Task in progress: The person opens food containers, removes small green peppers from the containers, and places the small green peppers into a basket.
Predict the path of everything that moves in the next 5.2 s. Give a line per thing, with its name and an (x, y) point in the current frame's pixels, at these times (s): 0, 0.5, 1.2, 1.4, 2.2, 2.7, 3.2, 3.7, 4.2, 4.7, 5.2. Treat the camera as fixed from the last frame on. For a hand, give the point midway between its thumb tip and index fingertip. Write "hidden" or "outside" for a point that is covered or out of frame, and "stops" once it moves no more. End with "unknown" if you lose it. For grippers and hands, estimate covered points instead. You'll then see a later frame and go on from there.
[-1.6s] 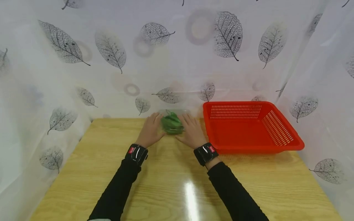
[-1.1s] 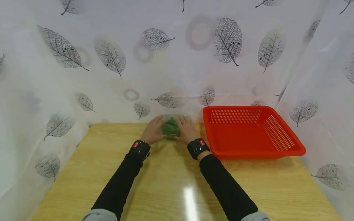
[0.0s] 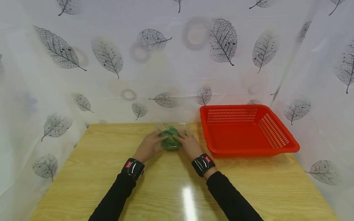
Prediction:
clear plastic clamshell container: (172, 137) (178, 150) (185, 165) (186, 168) (182, 169) (184, 168) (183, 168) (181, 165) (174, 161) (171, 157) (170, 155)
left hand: (165, 144) (170, 158) (178, 176) (178, 179) (166, 175) (165, 176) (164, 176) (163, 176) (154, 169) (153, 166) (151, 166)
right hand: (177, 141) (183, 157) (193, 175) (194, 179) (179, 182) (163, 186) (163, 188) (163, 188) (156, 182) (151, 173) (150, 171)

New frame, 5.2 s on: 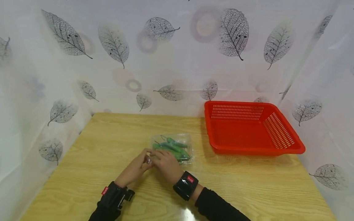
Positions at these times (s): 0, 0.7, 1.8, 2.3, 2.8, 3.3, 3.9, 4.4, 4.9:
left hand: (153, 159) (149, 152) (151, 156) (151, 156) (150, 156) (153, 162) stops

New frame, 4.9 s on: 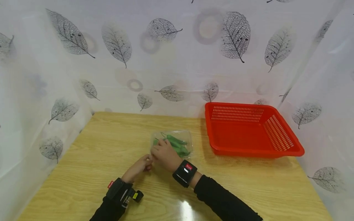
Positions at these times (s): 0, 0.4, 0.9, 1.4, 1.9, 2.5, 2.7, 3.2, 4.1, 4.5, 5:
right hand: (153, 157) (156, 156) (167, 155) (178, 154) (176, 155) (180, 153) (179, 154) (179, 156) (180, 154) (180, 151) (184, 135)

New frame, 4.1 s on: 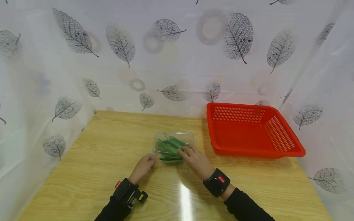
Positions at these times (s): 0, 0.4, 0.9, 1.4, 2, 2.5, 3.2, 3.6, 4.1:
left hand: (156, 161) (156, 161) (156, 161) (156, 161) (155, 161) (155, 161) (152, 156) (155, 147) (156, 148)
right hand: (182, 154) (182, 151) (186, 135) (190, 127) (188, 136) (181, 161) (183, 166) (175, 147) (172, 148)

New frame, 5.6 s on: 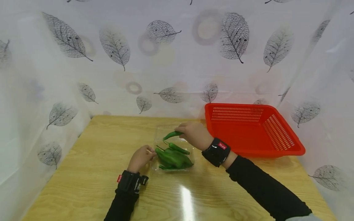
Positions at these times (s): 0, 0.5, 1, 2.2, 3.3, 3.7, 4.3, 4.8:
small curved green pepper: (174, 134) (197, 117) (216, 113) (250, 113) (258, 128) (258, 128) (257, 130) (256, 132)
right hand: (177, 135) (199, 118) (218, 114) (253, 116) (259, 131) (258, 132) (258, 132) (255, 132)

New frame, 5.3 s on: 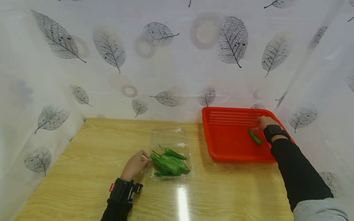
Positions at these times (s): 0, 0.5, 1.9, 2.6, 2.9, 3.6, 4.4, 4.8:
small green pepper with thin stem: (175, 153) (175, 153) (171, 152) (171, 154) (170, 154) (170, 153) (167, 150) (179, 142)
right hand: (254, 127) (239, 119) (169, 154) (169, 157) (169, 157) (168, 156) (167, 152) (180, 143)

